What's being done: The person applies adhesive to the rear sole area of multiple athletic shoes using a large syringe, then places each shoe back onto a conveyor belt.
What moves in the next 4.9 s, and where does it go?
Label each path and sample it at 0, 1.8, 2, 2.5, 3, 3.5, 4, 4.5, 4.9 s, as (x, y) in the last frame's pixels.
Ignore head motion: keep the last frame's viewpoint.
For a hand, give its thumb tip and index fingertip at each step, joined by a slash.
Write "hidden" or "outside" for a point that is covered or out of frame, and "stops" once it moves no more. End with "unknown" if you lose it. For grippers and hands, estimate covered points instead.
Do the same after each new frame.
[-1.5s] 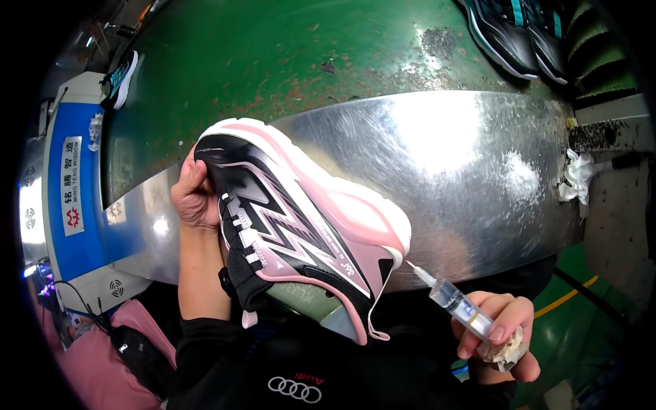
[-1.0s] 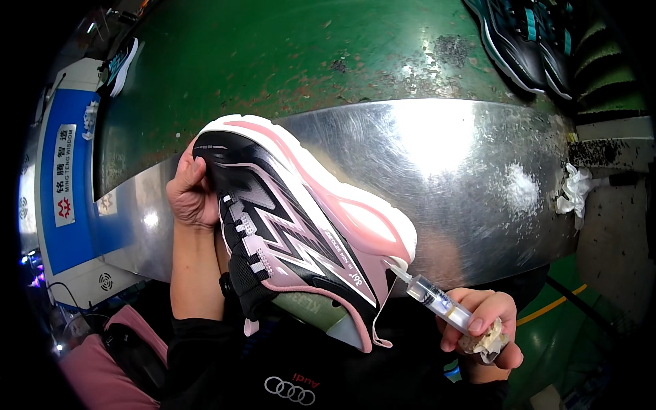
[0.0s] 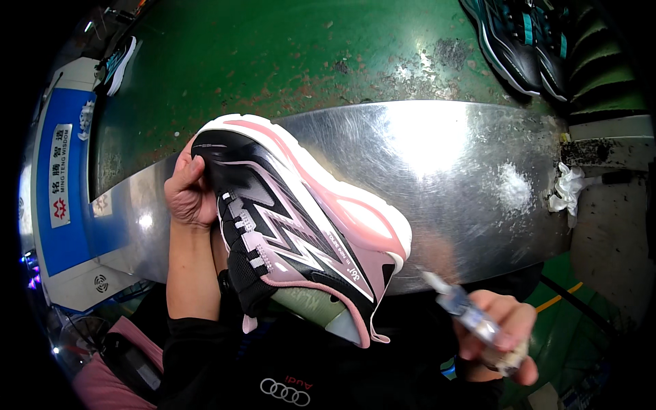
black and pink sneaker: (301, 225) (468, 29) (468, 29) (468, 29) (468, 29) (468, 29) (468, 29) (490, 29) (504, 41)
large clear syringe: (474, 318) (511, 202) (502, 201) (514, 239) (467, 303) (467, 275) (499, 208) (511, 192) (509, 198)
small syringe nozzle tip: (432, 279) hidden hidden hidden (490, 247) (480, 227) hidden hidden hidden
left hand: (194, 162)/(217, 126) (430, 106)/(441, 109) (430, 146)/(440, 151) (393, 163)/(406, 167) (458, 246)/(482, 242) (355, 187)/(367, 200) (215, 144)/(209, 124) (467, 88)/(487, 53) (473, 89)/(486, 60)
right hand: (525, 381)/(499, 345) (476, 248)/(504, 211) (470, 246)/(498, 210) (517, 288)/(517, 230) (461, 358)/(456, 330) (456, 319)/(453, 304) (470, 249)/(488, 227) (475, 233)/(498, 207) (475, 237)/(500, 212)

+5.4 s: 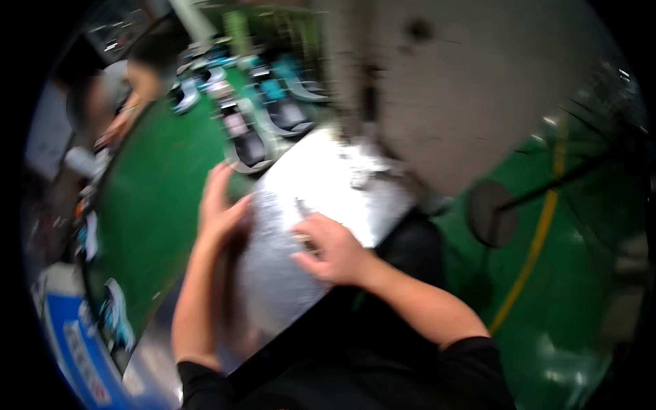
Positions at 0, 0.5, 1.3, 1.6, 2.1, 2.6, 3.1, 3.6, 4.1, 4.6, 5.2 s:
large clear syringe: (305, 225) (296, 217) (273, 284) (276, 310) (267, 337) (273, 276) (302, 230) (299, 232) (288, 236) (279, 231) (302, 228)
left hand: (249, 199)/(236, 167) (230, 242)/(220, 218) (244, 268)/(263, 256) (233, 293)/(255, 282) (225, 323)/(249, 313) (245, 260)/(261, 260) (239, 258)/(230, 239) unknown
right hand: (303, 255)/(300, 230) (295, 261)/(293, 232) (289, 313)/(281, 307) (286, 332)/(277, 306) (272, 332)/(267, 343) (272, 292)/(267, 280) (302, 244)/(300, 229) (300, 242)/(296, 230) (293, 244)/(289, 232) (280, 243)/(278, 230) (301, 237)/(300, 227)

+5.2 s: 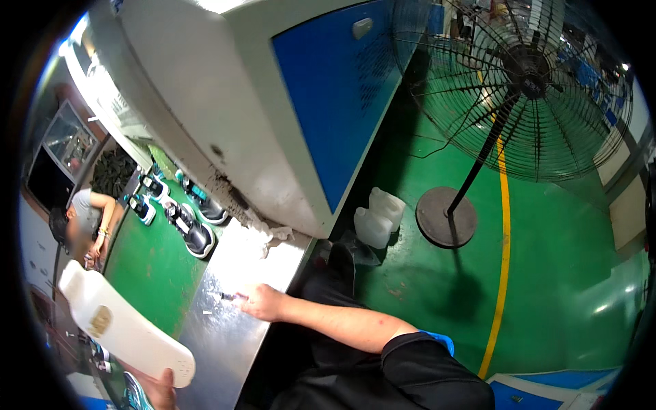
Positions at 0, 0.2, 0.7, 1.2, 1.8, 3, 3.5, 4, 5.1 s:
large clear syringe: (236, 298) (241, 310) (214, 335) (212, 341) (250, 348) (258, 360) (269, 357) (273, 365) (282, 369)
white plastic bottle: (125, 326) (170, 356) (213, 371) (211, 370) (213, 376) (189, 375) (176, 361) (165, 355) (165, 356)
left hand: (159, 371)/(114, 345) (202, 395)/(153, 372) (216, 400)/(178, 384) (214, 401)/(180, 382) (185, 396)/(169, 375) (143, 375)/(136, 354) (136, 359)/(123, 329) (139, 356)/(117, 315) (141, 362)/(115, 315)
right hand: (235, 305)/(236, 298) (241, 316)/(233, 309) (221, 342)/(217, 327) (223, 347)/(223, 333) (254, 351)/(264, 344) (276, 361)/(275, 353) (282, 358)/(288, 350) (286, 366)/(290, 357) (292, 371)/(300, 369)

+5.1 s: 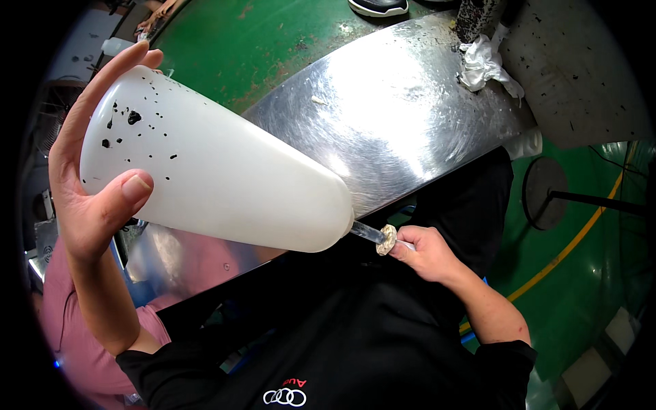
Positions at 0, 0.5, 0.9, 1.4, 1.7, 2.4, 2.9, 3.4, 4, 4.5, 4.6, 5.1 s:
large clear syringe: (371, 235) (373, 232) (372, 213) (371, 207) (448, 155) (464, 169) (462, 165) (454, 177) (353, 178) (236, 149) (238, 149) (232, 152)
white plastic bottle: (215, 169) (218, 170) (246, 180) (259, 191) (145, 128) hidden hidden hidden hidden hidden hidden hidden
crumpled white cloth: (482, 65) (482, 65) (482, 65) (482, 65) (482, 65) (482, 65) (482, 65) (482, 65) (482, 65) (480, 64) (482, 65) (475, 83)
left hand: (141, 184)/(137, 54) (137, 174)/(134, 64) (177, 171)/(175, 128) (231, 207)/(231, 155) (153, 175)/(119, 127) unknown
right hand: (386, 248)/(389, 247) (392, 247)/(400, 250) (410, 227)/(416, 227) (414, 215)/(432, 210) (492, 193)/(486, 183) (485, 197)/(477, 187) (483, 193)/(476, 184) (479, 203)/(472, 195) (383, 218)/(373, 220) (488, 77)/(494, 75) (486, 71)/(495, 73) (505, 71)/(502, 72)

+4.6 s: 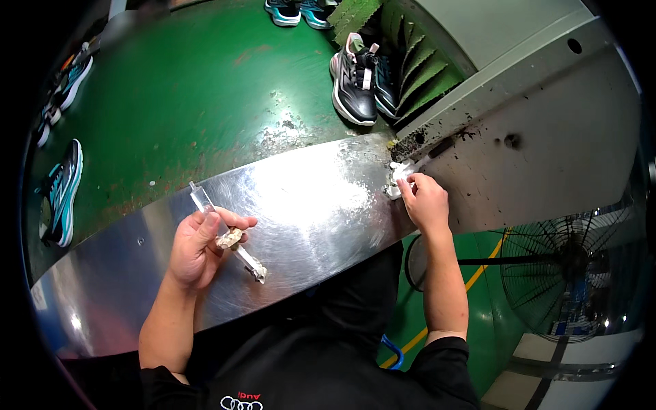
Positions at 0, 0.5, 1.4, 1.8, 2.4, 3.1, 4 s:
large clear syringe: (214, 218) (212, 221) (287, 262) (284, 268) (324, 297) (322, 294) (324, 306)
crumpled white cloth: (400, 178) (397, 195) (318, 290) (333, 284) (344, 269) (333, 290) (333, 309)
left hand: (208, 209)/(233, 223) (213, 213)/(231, 228) (306, 269)/(303, 277) (304, 277)/(297, 274) (330, 299)/(331, 297) (321, 304)/(321, 294) (324, 318)/(328, 307)
right hand: (402, 183)/(407, 184) (420, 189)/(417, 189) (330, 298)/(319, 264) (345, 262)/(332, 259) (354, 280)/(350, 267) (340, 287)/(335, 287) (343, 299)/(333, 294)

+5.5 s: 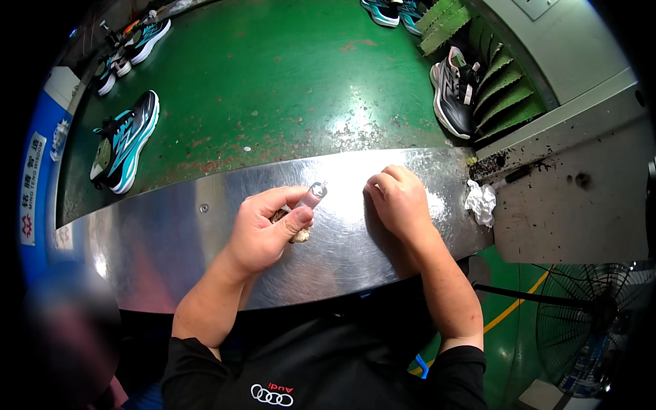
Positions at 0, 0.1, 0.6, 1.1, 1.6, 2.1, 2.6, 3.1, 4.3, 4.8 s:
large clear syringe: (308, 206) (311, 209) (353, 271) (364, 270) (372, 268) (360, 215) (389, 215) (398, 208) (462, 199) (471, 201)
small syringe nozzle tip: hidden (376, 193) (391, 264) (395, 270) (393, 269) (377, 172) (406, 162) (424, 155) (493, 154) (494, 158)
black and teal sneaker: (126, 141) (126, 141) (126, 141) (126, 141) (126, 141) (126, 141) (126, 141) (126, 141) (138, 133) (155, 132)
left hand: (308, 212)/(312, 198) (312, 218)/(316, 205) (354, 282)/(361, 258) (362, 277)/(369, 259) (361, 274)/(366, 262) (357, 200)/(376, 220) (385, 185)/(406, 226) (404, 180)/(437, 191) (120, 165)/(105, 163) (146, 154)/(130, 124)
right hand: (372, 189)/(375, 188) (375, 199)/(378, 197) (390, 265)/(402, 259) (402, 272)/(408, 269) (402, 278)/(406, 274) (377, 285)/(398, 236) (344, 294)/(365, 251) (351, 277)/(394, 230) (404, 245)/(449, 212) (431, 239)/(467, 227)

